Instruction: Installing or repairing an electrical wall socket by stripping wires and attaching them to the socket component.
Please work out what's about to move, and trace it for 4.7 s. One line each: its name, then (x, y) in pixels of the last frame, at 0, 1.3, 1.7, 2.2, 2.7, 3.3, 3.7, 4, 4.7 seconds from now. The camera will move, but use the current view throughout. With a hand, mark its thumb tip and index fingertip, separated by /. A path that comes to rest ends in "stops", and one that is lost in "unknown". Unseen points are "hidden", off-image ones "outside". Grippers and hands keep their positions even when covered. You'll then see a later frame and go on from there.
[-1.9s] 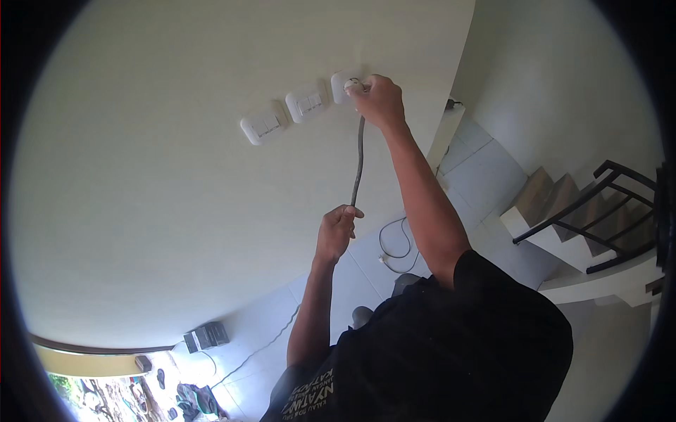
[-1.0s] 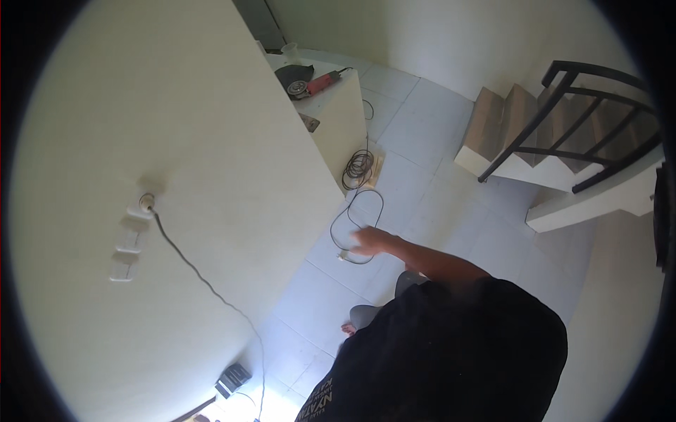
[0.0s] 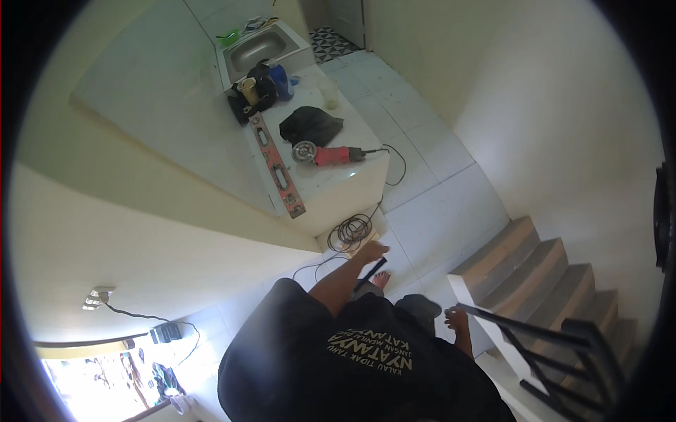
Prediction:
left hand: (383, 254)/(382, 254) (408, 185)/(409, 183) (417, 161)/(415, 161) (439, 202)/(435, 202) (436, 199)/(430, 190) (442, 256)/(442, 257) (409, 285)/(411, 283) (413, 265)/(412, 264) (421, 205)/(417, 206)
right hand: (443, 309)/(445, 309) (484, 192)/(484, 189) (485, 179)/(484, 175) (457, 118)/(457, 119) (456, 142)/(454, 142) (447, 157)/(448, 156) (418, 205)/(408, 203) (425, 181)/(418, 179) (442, 121)/(447, 122)

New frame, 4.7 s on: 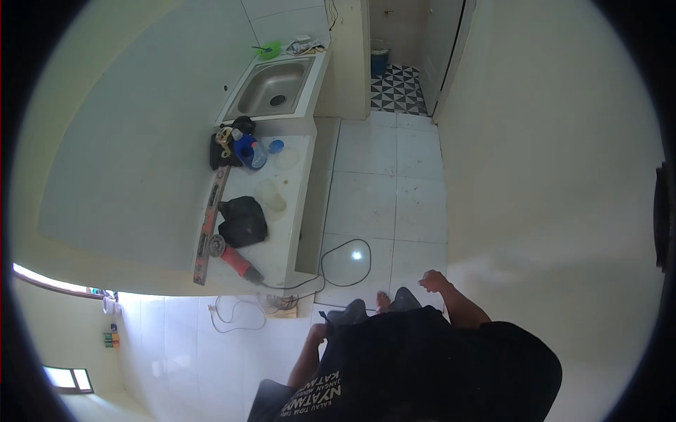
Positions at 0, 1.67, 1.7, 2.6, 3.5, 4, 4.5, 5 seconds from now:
yellow-green wire: hidden outside outside outside outside outside (342, 1) (346, 5)
bundle of blue and brown wires: hidden (332, 15) (332, 15) (332, 15) (327, 12) (347, 19) (345, 15) (352, 17)
left hand: (330, 337)/(328, 334) (356, 97)/(355, 102) (355, 92)/(354, 97) (333, 14)/(327, 12) (329, 6)/(329, 9) (340, 7)/(340, 7) (335, 10)/(342, 8) (339, 9)/(345, 7)
right hand: (419, 282)/(425, 286) (388, 73)/(390, 75) (383, 65)/(386, 67) (346, 16)/(345, 14) (368, 5)/(367, 6) (350, 2)/(351, 4) (342, 10)/(348, 7) (346, 13)/(354, 8)

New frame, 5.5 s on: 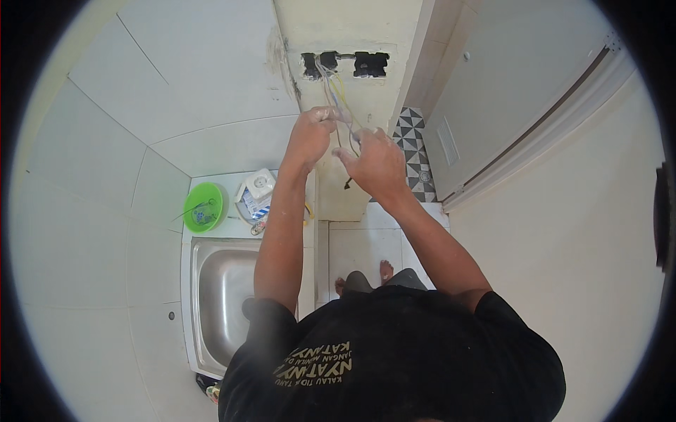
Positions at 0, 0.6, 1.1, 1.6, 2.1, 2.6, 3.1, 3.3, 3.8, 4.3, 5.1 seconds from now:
yellow-green wire: (342, 95) (338, 91) (305, 81) (298, 81) (289, 86) (281, 108) stops
bundle of blue and brown wires: (346, 121) (348, 126) (375, 93) (376, 89) (354, 90) (363, 100) stops
left hand: (330, 127)/(344, 121) (340, 103)/(349, 101) (289, 106)/(290, 104) (275, 104)/(278, 102) (285, 102)/(281, 88) (357, 270)/(354, 270) (377, 297)/(371, 299) (375, 302)/(369, 305) (369, 295)/(360, 291) (365, 295)/(357, 290) (367, 291)/(362, 288)
right hand: (340, 153)/(361, 141) (347, 144)/(357, 145) (400, 118)/(406, 119) (407, 112)/(416, 107) (358, 100)/(361, 97) (368, 264)/(364, 251) (416, 281)/(421, 281) (405, 281)/(409, 275) (408, 277)/(411, 272) (405, 274)/(410, 274) (406, 270)/(409, 266)

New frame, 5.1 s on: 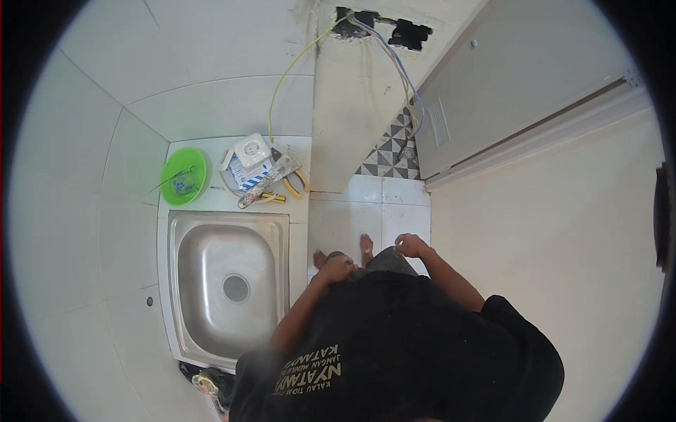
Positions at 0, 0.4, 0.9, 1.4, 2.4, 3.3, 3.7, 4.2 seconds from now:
yellow-green wire: (293, 63) (293, 63) (293, 63) (293, 63) (293, 63) (293, 63) (293, 63) (307, 50)
pliers with blue and yellow handles: (295, 183) (295, 183) (295, 183) (295, 183) (289, 173) (314, 189) (345, 162) (334, 102)
left hand: (356, 268)/(350, 265) (368, 160)/(364, 163) (404, 122)/(402, 127) (309, 246)/(308, 245) (274, 239)/(272, 237) (270, 215)/(255, 196) (268, 199)/(251, 184) (281, 87)/(276, 85)
right hand: (394, 249)/(396, 244) (403, 250)/(405, 245) (419, 258)/(421, 260) (333, 217)/(339, 213) (287, 182)/(296, 173) (321, 201)/(332, 197) (348, 181)/(335, 187) (339, 130)/(323, 124)

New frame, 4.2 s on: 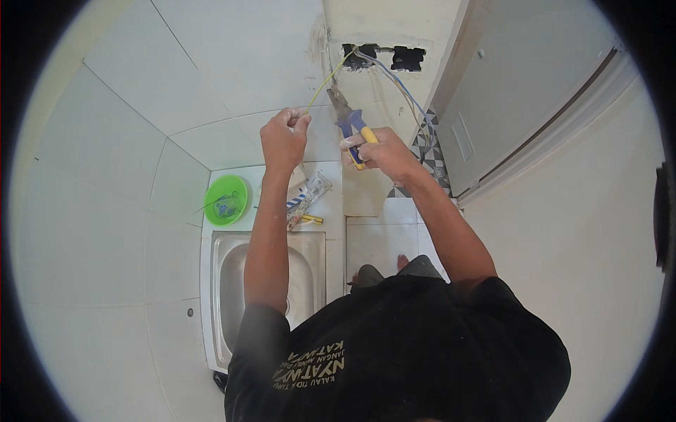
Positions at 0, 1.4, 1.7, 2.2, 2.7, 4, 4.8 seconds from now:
yellow-green wire: (325, 82) (329, 76) (330, 74) (333, 72) (344, 64) (329, 75) (351, 79)
pliers with blue and yellow handles: (351, 124) (335, 100) (335, 100) (338, 117) (374, 204) (393, 203) (369, 135)
yellow wire offcut: hidden hidden hidden hidden (205, 174) (257, 166) hidden
left hand: (307, 116)/(302, 115) (296, 115)/(294, 115) (297, 113)/(293, 111) (291, 120)/(290, 119) (217, 180)/(215, 181) (327, 67)/(313, 63) (352, 74)/(335, 77)
right hand: (360, 149)/(346, 146) (343, 125)/(347, 119) (337, 123)/(347, 121) (339, 136)/(353, 134) (376, 211)/(374, 217) (393, 214)/(389, 220) (363, 154)/(361, 160)

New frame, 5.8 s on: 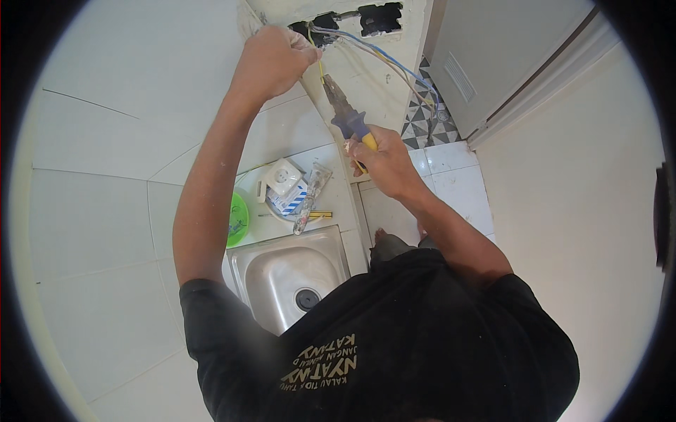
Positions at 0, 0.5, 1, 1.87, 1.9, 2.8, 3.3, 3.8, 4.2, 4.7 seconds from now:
pliers with blue and yellow handles: (349, 120) (345, 124) (344, 124) (334, 127) (333, 127) (351, 119) (342, 125) (361, 119) (359, 127) (380, 189)
right hand: (347, 143)/(351, 153) (344, 144)/(344, 153) (340, 143)/(341, 153) (330, 140)/(331, 155) (330, 140)/(332, 155) (345, 137)/(363, 150) (337, 138)/(340, 157) (351, 139)/(361, 150) (350, 143)/(359, 159) (375, 219)/(384, 223)

